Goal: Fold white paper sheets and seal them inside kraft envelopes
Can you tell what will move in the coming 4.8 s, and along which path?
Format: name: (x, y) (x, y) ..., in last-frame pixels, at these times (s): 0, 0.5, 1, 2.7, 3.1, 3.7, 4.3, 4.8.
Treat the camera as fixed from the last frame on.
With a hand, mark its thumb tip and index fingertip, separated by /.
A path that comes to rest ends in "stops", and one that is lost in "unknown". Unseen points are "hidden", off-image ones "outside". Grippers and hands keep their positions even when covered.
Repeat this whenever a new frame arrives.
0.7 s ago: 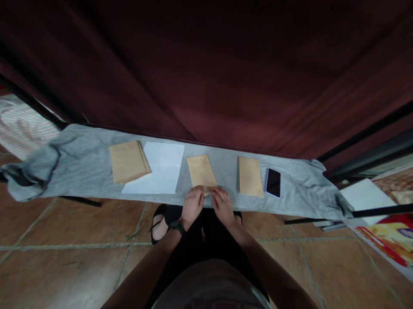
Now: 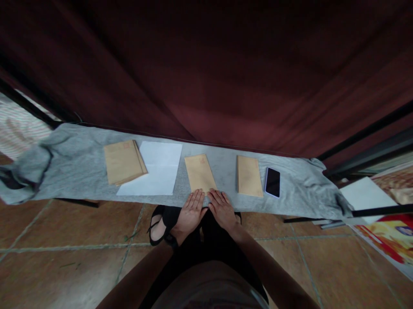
kraft envelope: (201, 174) (201, 174) (201, 174) (203, 182) stops
left hand: (206, 208)/(206, 194) (203, 204)/(205, 195) (212, 182)/(215, 174) (188, 175)/(183, 176) (195, 184)/(193, 172) (216, 189)/(216, 180) (227, 186)/(227, 176) (217, 198)/(218, 186)
right hand: (210, 205)/(206, 194) (208, 206)/(205, 195) (208, 205)/(205, 195) (224, 183)/(225, 186) unknown

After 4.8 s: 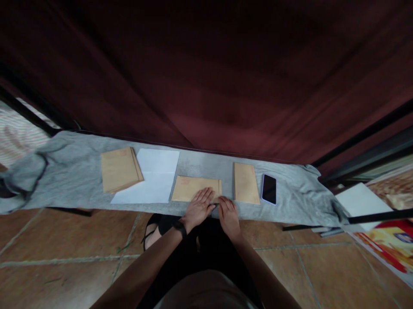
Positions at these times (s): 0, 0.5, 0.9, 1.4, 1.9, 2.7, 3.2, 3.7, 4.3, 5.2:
kraft envelope: (197, 190) (198, 190) (197, 190) (197, 190) (197, 190) (198, 183) (207, 184) (206, 185) (206, 186) (223, 179)
left hand: (214, 207)/(215, 194) (218, 197)/(221, 188) (211, 193)/(212, 182) (199, 192)/(192, 181) (197, 202)/(196, 191) (193, 196)/(201, 188) (190, 187)/(183, 176) (216, 192)/(216, 182) (216, 187)/(217, 178) (222, 202)/(221, 199)
right hand: (220, 208)/(217, 199) (220, 206)/(217, 197) (220, 205)/(217, 197) (217, 199)/(217, 190) (213, 204)/(216, 193) (222, 198)/(215, 190) (216, 195)/(218, 198) (219, 203)/(220, 198) (221, 201)/(220, 198) (237, 198)/(238, 199)

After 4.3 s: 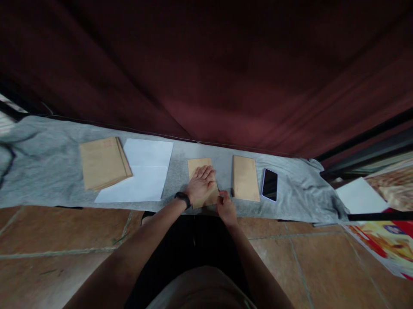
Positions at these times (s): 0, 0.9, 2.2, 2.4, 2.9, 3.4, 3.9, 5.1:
kraft envelope: (203, 181) (221, 175) (245, 176) stops
left hand: (213, 183)/(215, 173) (220, 202)/(218, 197) (235, 197)/(238, 188) (236, 197)/(239, 190) (235, 197)/(240, 192) (225, 202)/(229, 192) (185, 200)/(183, 188) (162, 193)/(165, 192)
right hand: (219, 198)/(217, 194) (236, 197)/(238, 198) (257, 197)/(256, 194) (257, 198)/(255, 195) (257, 198)/(254, 198) (256, 208)/(255, 201) (214, 204)/(211, 193) (212, 203)/(209, 193)

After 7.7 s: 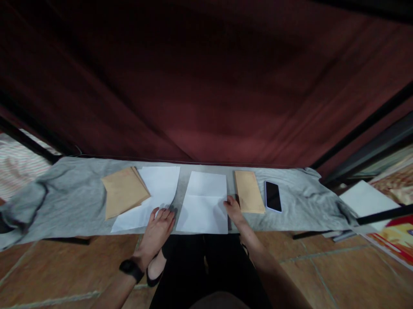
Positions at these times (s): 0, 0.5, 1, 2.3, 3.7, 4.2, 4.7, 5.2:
left hand: (173, 219)/(177, 215) (195, 218)/(194, 208) (203, 216)/(202, 205) (202, 234)/(206, 215) (202, 231)/(209, 217) (184, 230)/(197, 221) stops
right hand: (226, 203)/(224, 199) (227, 200)/(223, 192) (216, 204)/(214, 194) (216, 231)/(211, 216) (222, 228)/(213, 219) (230, 227)/(219, 217) (232, 231)/(220, 218) (197, 206)/(192, 198)

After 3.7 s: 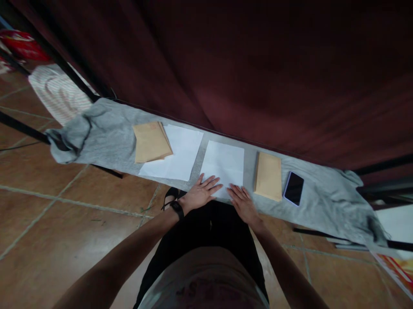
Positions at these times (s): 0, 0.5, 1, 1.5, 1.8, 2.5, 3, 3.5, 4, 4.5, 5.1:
left hand: (214, 196)/(223, 187) (198, 191)/(211, 187) (193, 191)/(209, 185) (195, 191)/(210, 184) (193, 192)/(209, 184) (194, 192)/(210, 186) (201, 183)/(201, 185) (205, 158)/(201, 165) (206, 155)/(203, 160) (205, 157)/(201, 156) (205, 157)/(201, 156)
right hand: (233, 200)/(226, 190) (240, 202)/(232, 190) (241, 205)/(233, 191) (213, 174)/(210, 165) (220, 157)/(217, 151) (236, 192)/(232, 181) (242, 196)/(237, 193) (240, 175)/(237, 177) (240, 170)/(239, 172) (240, 167)/(241, 169) (225, 167)/(229, 158)

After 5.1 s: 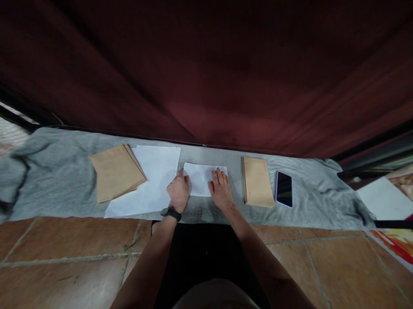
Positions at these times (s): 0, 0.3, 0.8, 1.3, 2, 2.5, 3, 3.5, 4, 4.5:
left hand: (186, 178)/(182, 176) (187, 178)/(183, 172) (213, 184)/(210, 174) (204, 187)/(204, 174) (201, 184)/(195, 173) (211, 180)/(207, 169) (201, 182)/(197, 171) (199, 187)/(195, 175) (199, 199)/(197, 186) (199, 194)/(197, 181)
right hand: (211, 184)/(213, 172) (208, 187)/(210, 175) (211, 188)/(210, 176) (201, 176)/(200, 168) (215, 184)/(218, 172) (217, 185)/(221, 174) (208, 181)/(210, 171) (213, 183)/(213, 173) (216, 174)/(215, 169) (226, 181)/(227, 182)

